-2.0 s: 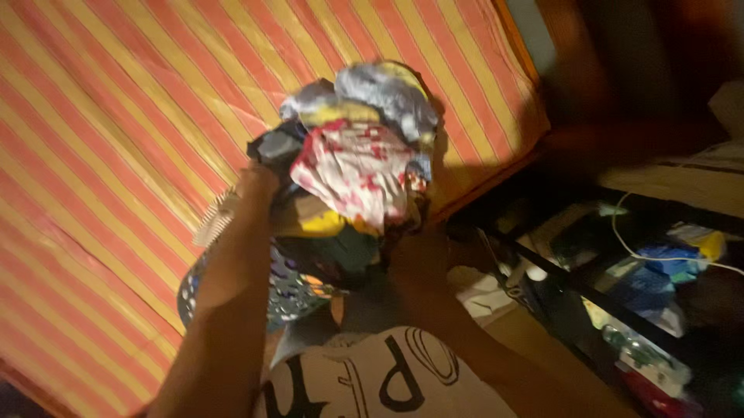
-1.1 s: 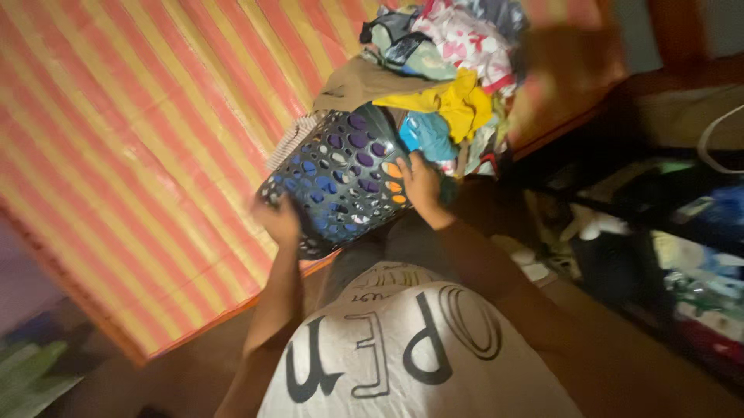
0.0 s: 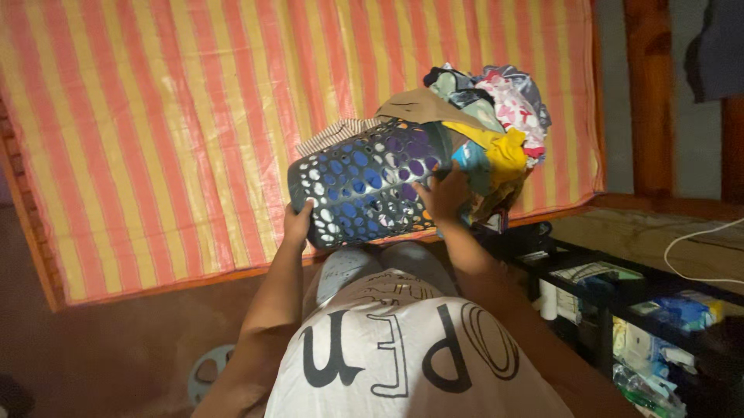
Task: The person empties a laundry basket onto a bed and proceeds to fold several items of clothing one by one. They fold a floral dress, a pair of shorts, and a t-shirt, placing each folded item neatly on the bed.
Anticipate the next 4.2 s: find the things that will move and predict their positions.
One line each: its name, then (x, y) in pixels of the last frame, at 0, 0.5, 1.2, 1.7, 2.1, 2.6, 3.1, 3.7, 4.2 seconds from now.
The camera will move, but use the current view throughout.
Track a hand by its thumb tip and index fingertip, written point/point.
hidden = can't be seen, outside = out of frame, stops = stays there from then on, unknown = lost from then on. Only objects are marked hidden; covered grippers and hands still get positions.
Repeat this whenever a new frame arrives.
dark perforated laundry basket: (374, 182) (378, 184) (419, 175) (478, 142) (475, 155) (550, 61) (577, 43) (584, 40) (569, 41)
pile of mixed clothes: (482, 139) (476, 148) (568, 140) (633, 102) stops
left hand: (311, 199)/(304, 198) (313, 196)/(297, 196) (420, 182)/(375, 165) (576, 117)/(528, 87) (372, 203)/(374, 195) (436, 77)/(449, 65) outside/(454, 7) (507, 88)/(483, 75) (508, 94)/(488, 82)
right hand: (413, 182)/(455, 161) (424, 180)/(465, 156) (445, 194)/(455, 152) (512, 120)/(519, 101) (538, 153)/(538, 120) (726, 12)/(670, 3) outside (724, 27)/(694, 6) (637, 95)/(640, 90)

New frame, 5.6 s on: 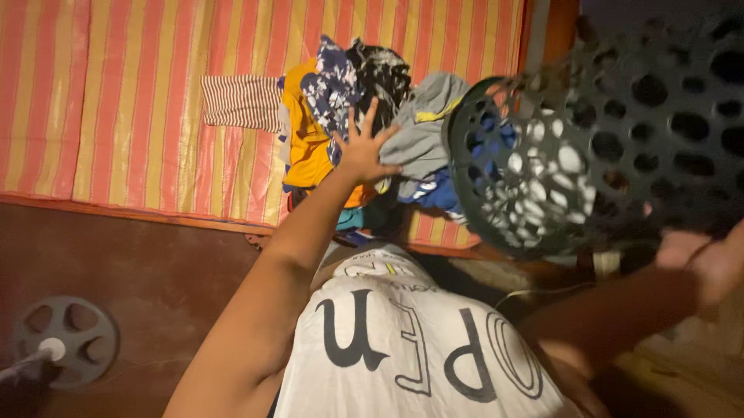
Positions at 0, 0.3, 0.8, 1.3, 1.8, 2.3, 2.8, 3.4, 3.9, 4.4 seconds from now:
dark perforated laundry basket: (599, 151) (551, 136) (541, 147) (467, 133) (449, 115) (441, 106) (502, 77) (459, 84) (416, 94) (416, 94)
navy floral top: (334, 91) (331, 98) (345, 95) (307, 128) (307, 118) (296, 117) (322, 119) (374, 125) (394, 137) (349, 117)
pile of mixed clothes: (378, 145) (369, 200) (369, 200) (369, 200) (369, 200) (369, 200) (369, 200) (369, 200) (369, 200) (334, 198)
left hand: (397, 173)/(397, 127) (402, 153)/(398, 119) (356, 158)/(347, 142) (365, 156)/(344, 145) (371, 171)/(341, 156) (371, 177)/(351, 167) (386, 203)/(374, 185) (457, 170)/(454, 153) (417, 235)/(416, 216) (289, 241)/(289, 239)
right hand: (725, 200)/(704, 170) (708, 201)/(696, 155) (661, 214)/(666, 175) (619, 189)/(576, 151) (514, 181)/(490, 191) (466, 171)/(504, 165) (499, 119)/(506, 111) (473, 132)/(475, 129) (460, 139)/(464, 140) (361, 202)/(380, 182)

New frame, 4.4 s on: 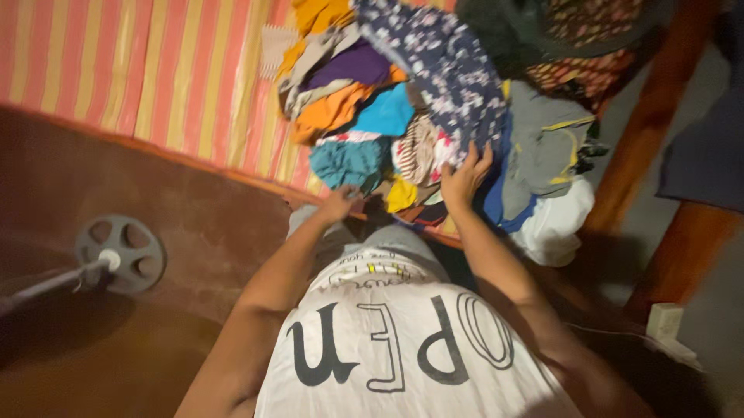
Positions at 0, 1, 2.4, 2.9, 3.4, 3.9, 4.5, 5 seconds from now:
navy floral top: (448, 72) (474, 147) (246, 71) (125, 25) outside outside outside outside
pile of mixed clothes: (424, 134) (403, 163) (484, 186) stops
left hand: (362, 197)/(362, 195) (304, 183)/(309, 177) (225, 80)/(247, 85) outside (30, 34)/(32, 29) (130, 82)/(143, 80) (57, 6)/(59, 1) outside
right hand: (443, 166)/(468, 146) (399, 197)/(402, 191) (228, 134)/(220, 134) (182, 2)/outside (115, 60)/(115, 62) (172, 57)/(183, 60) (219, 65)/(235, 56) (250, 20)/(253, 0)

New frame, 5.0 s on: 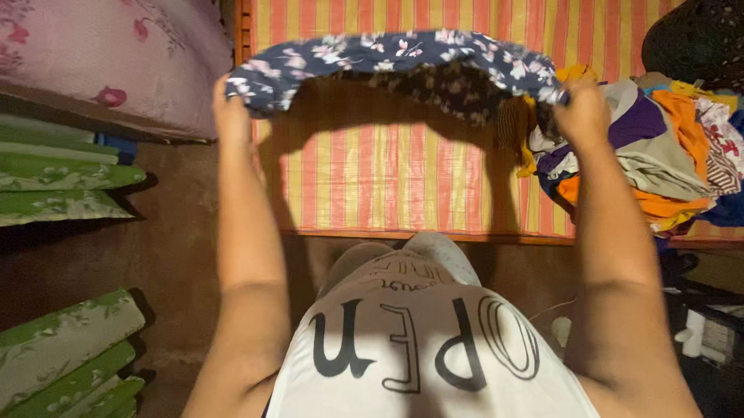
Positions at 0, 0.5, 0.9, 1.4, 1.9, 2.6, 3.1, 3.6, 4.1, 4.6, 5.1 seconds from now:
navy floral top: (395, 64) (410, 89) (414, 67) (399, 154) (370, 149) (369, 124) (372, 129) (381, 121) (411, 107) (407, 102) (396, 101)
left hand: (235, 96)/(232, 74) (224, 80)/(240, 84) (139, 79)/(134, 48) (272, 236)/(278, 224) (263, 216)/(266, 209) (272, 177)/(263, 171) (282, 178)/(268, 175) (297, 179)/(288, 177) (393, 169)/(392, 169) (436, 148)/(438, 141) (417, 157)/(411, 150)
right hand: (567, 105)/(576, 88) (603, 71)/(601, 61) outside/(741, 67) (542, 210)/(536, 207) (511, 170)/(518, 171) (474, 170)/(477, 157) (474, 153)/(477, 140) (481, 148)/(485, 140) (478, 147)/(479, 143) (473, 145)/(476, 140) (465, 147)/(468, 142)

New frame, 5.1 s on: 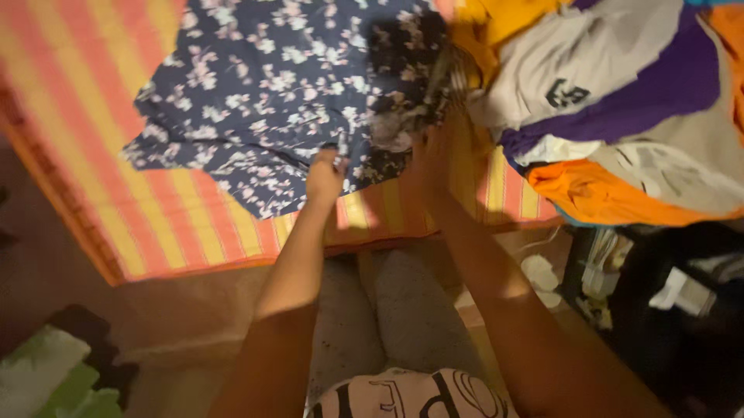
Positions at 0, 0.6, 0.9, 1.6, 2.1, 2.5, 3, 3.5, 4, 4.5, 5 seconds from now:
navy floral top: (296, 99) (296, 158) (285, 232) (301, 192) (294, 161) (302, 187) (320, 228) (267, 70) (303, 111) (317, 145) (308, 167)
left hand: (349, 164)/(339, 152) (265, 222)/(272, 212) (210, 232)/(220, 215) (146, 211)/(158, 189) (213, 194)/(188, 186) (218, 224)/(225, 215) (127, 248)/(129, 228) outside (165, 216)/(146, 207) (219, 257)/(208, 251) (212, 245)/(198, 239)
right hand: (413, 145)/(416, 134) (277, 274)/(259, 262) (297, 324)/(269, 298) (438, 169)/(401, 150) (365, 205)/(371, 185) (404, 223)/(402, 198) (484, 190)/(472, 172) (661, 16)/(628, 15) (459, 169)/(465, 164) (443, 211)/(450, 210) (438, 205)/(446, 194)

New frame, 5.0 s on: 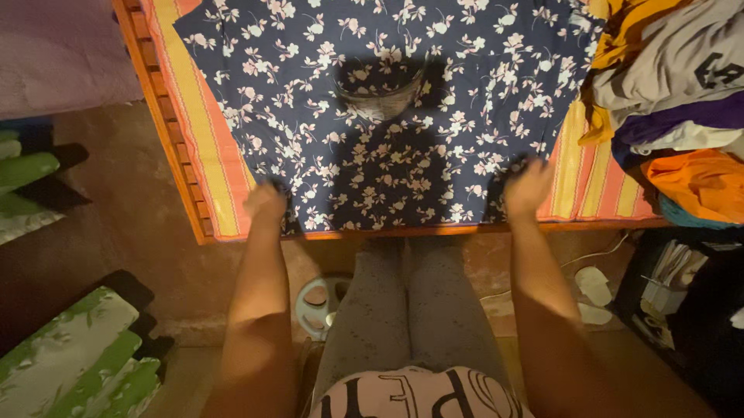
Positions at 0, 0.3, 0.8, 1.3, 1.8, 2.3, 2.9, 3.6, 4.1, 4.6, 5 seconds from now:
navy floral top: (389, 116) (389, 116) (387, 114) (392, 82) (385, 95) (379, 111) (417, 98) (418, 94) (418, 98) (385, 116) (346, 124)
left hand: (284, 189)/(270, 182) (293, 99)/(280, 73) (289, 107)/(273, 93) (291, 77)/(256, 53) (300, 186)/(276, 174) (287, 213)/(269, 205) (528, 84)/(537, 55) (534, 54)/(532, 42) (544, 79)/(535, 67) (531, 234)/(532, 226) (467, 216)/(463, 205)
right hand: (519, 171)/(530, 159) (495, 76)/(506, 41) (511, 102)/(539, 96) (538, 59)/(574, 45) (489, 185)/(508, 174) (490, 200)/(497, 196) (610, 84)/(618, 68) (532, 111)/(546, 97) (575, 113)/(590, 104) (539, 96)/(582, 61) (456, 61)/(471, 42)

